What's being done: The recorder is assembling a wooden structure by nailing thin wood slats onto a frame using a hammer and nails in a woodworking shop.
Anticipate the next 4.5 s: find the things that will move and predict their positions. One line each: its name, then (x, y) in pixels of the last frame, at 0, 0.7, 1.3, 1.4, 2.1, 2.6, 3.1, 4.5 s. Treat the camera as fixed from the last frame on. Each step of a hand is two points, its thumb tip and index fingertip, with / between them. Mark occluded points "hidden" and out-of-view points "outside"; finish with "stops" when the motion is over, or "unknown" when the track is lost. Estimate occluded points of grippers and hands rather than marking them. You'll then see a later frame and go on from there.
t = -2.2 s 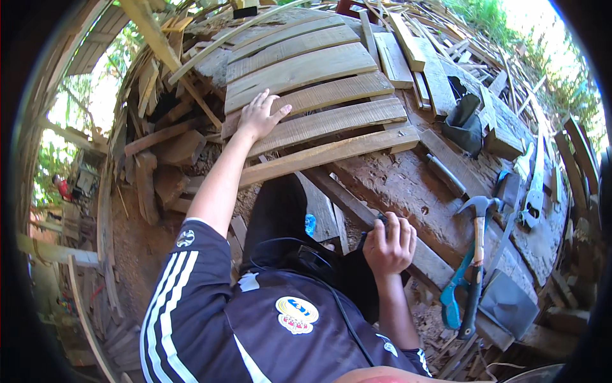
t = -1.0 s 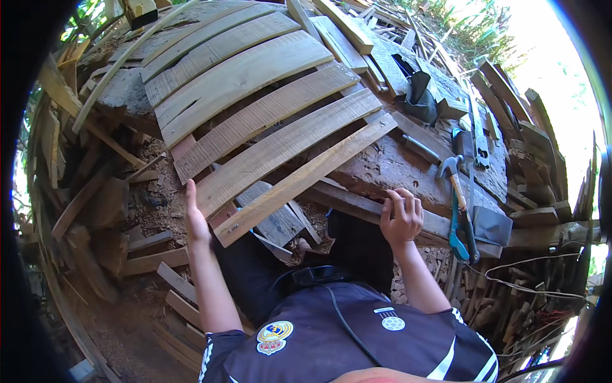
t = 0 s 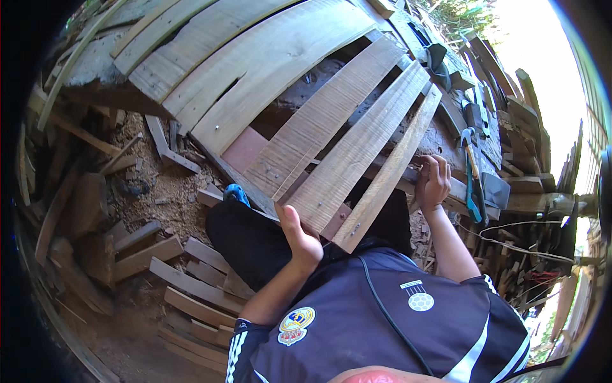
slatted wooden panel: (292, 96) (272, 104) (302, 82) (299, 85) (345, 79) (262, 67) (255, 75) (371, 86)
left hand: (281, 206)/(283, 182) (248, 183)/(278, 156) (237, 189)/(266, 161) (236, 189)/(263, 163) (228, 177)/(241, 165) (151, 185)/(165, 168) (162, 206)/(164, 188) (329, 189)/(315, 192)
right hand: (426, 165)/(424, 158) (428, 163)/(428, 159) (426, 165)/(426, 161) (426, 166)/(425, 161) (416, 169)/(421, 160) (407, 175)/(413, 163) (409, 175)/(411, 168) (402, 171)/(407, 166)

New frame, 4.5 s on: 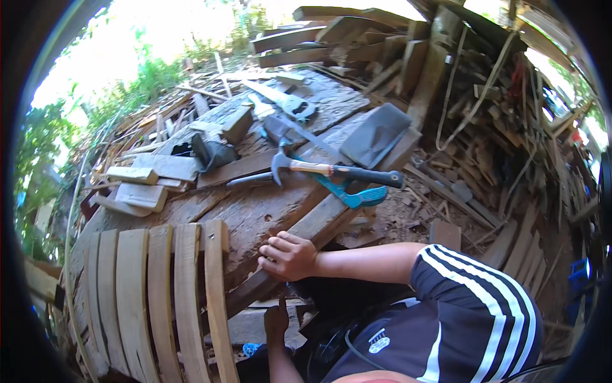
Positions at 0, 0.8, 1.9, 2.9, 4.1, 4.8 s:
crumpled dark sandpaper: (214, 154) (214, 154) (214, 154) (207, 154) (267, 98) (255, 129)
left hand: (281, 303)/(281, 311) (277, 287)/(270, 296) (261, 301)/(261, 311) (270, 301)/(267, 306) (281, 307)/(277, 311) (249, 342)/(245, 325)
right hand: (266, 268)/(264, 261) (258, 264)/(257, 255) (256, 257)/(251, 248) (214, 184)/(209, 165) (242, 119)/(262, 85) (206, 204)/(204, 198)

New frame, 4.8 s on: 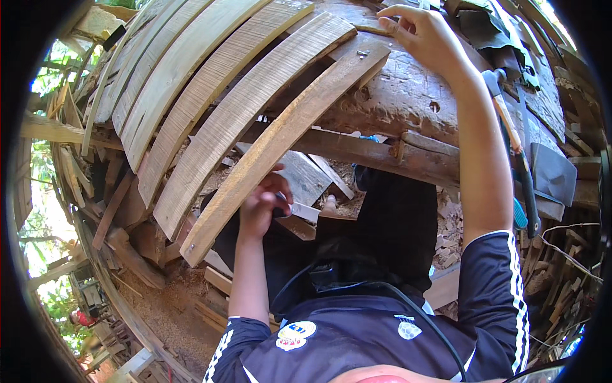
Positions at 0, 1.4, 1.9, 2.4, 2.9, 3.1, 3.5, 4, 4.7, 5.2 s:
slatted wooden panel: (206, 86) (122, 86) (117, 109) (128, 117) (128, 119) (129, 122) (140, 110) (189, 78) hidden hidden
left hand: (271, 194)/(284, 169) (95, 188)/(124, 102) (82, 193)/(112, 112) (88, 196)/(118, 128) (93, 189)/(124, 126) (96, 193)/(126, 132) (118, 192)/(145, 155) (189, 191)/(201, 174) (298, 87)/(299, 75) (341, 79)/(335, 72)
right hand: (381, 25)/(381, 18) (343, 57)/(342, 52) (245, 61)/(219, 73) (228, 63)/(226, 55) (221, 63)/(212, 50) (240, 62)/(225, 44) (300, 64)/(295, 55) (409, 93)/(407, 90) (395, 62)/(398, 61) unknown

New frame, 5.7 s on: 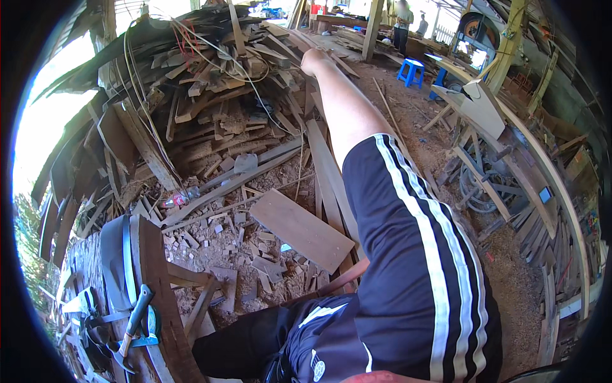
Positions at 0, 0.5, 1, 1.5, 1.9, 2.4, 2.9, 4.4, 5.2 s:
right hand: (309, 68)/(311, 57) (329, 68)/(331, 62) (329, 66)/(329, 63) (328, 66)/(328, 62) (324, 65)/(326, 61) (305, 63)/(304, 59) (305, 66)/(304, 62) (180, 192)/(175, 190) (188, 242)/(183, 238)

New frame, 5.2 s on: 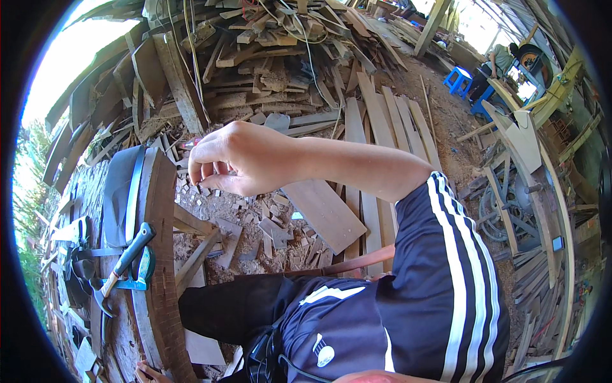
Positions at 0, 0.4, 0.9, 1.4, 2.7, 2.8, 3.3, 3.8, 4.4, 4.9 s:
small nail: (198, 188) (200, 192) (198, 201) (197, 204) (198, 213) (199, 213) (194, 330) outside outside outside
left hand: (152, 361)/(139, 362) (142, 362)/(140, 365) (142, 361)/(141, 364) (157, 362)/(139, 363) (140, 362)/(147, 366) (140, 363)/(147, 364) (150, 367)/(141, 359) outside outside outside
right hand: (208, 186)/(204, 180) (210, 192)/(206, 186) (210, 201)/(205, 194) (208, 204)/(204, 197) (209, 211)/(202, 207) (210, 212)/(203, 208) (171, 261)/(157, 257) outside outside (125, 344)/(117, 341)

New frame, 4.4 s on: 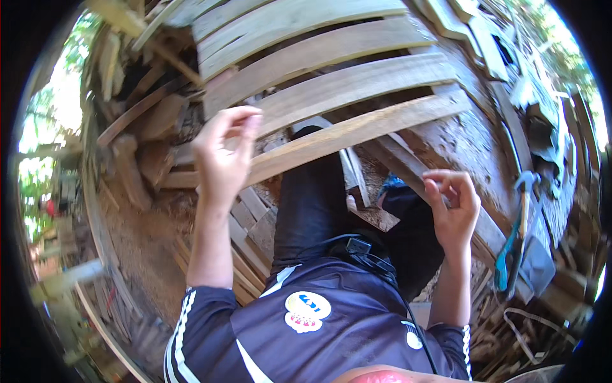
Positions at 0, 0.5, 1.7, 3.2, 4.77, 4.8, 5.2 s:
claw hammer: (522, 230) (522, 230) (543, 203) (490, 140) (480, 144) (480, 144) (485, 134)
small nail: (258, 115) (426, 55) (426, 51) (428, 53) (428, 51) (430, 53) (433, 56)
left hand: (261, 120)/(261, 118) (428, 58)/(422, 55) (425, 52)/(425, 48) (429, 57)/(422, 32) (427, 59)/(422, 44) (428, 58)/(423, 46) (434, 54)/(427, 51)
right hand: (429, 181)/(439, 187) (492, 172)/(501, 168) (541, 182)/(542, 176) (477, 94)/(481, 72) (466, 99)/(470, 70) (466, 98)/(470, 69) (469, 74)/(474, 38)

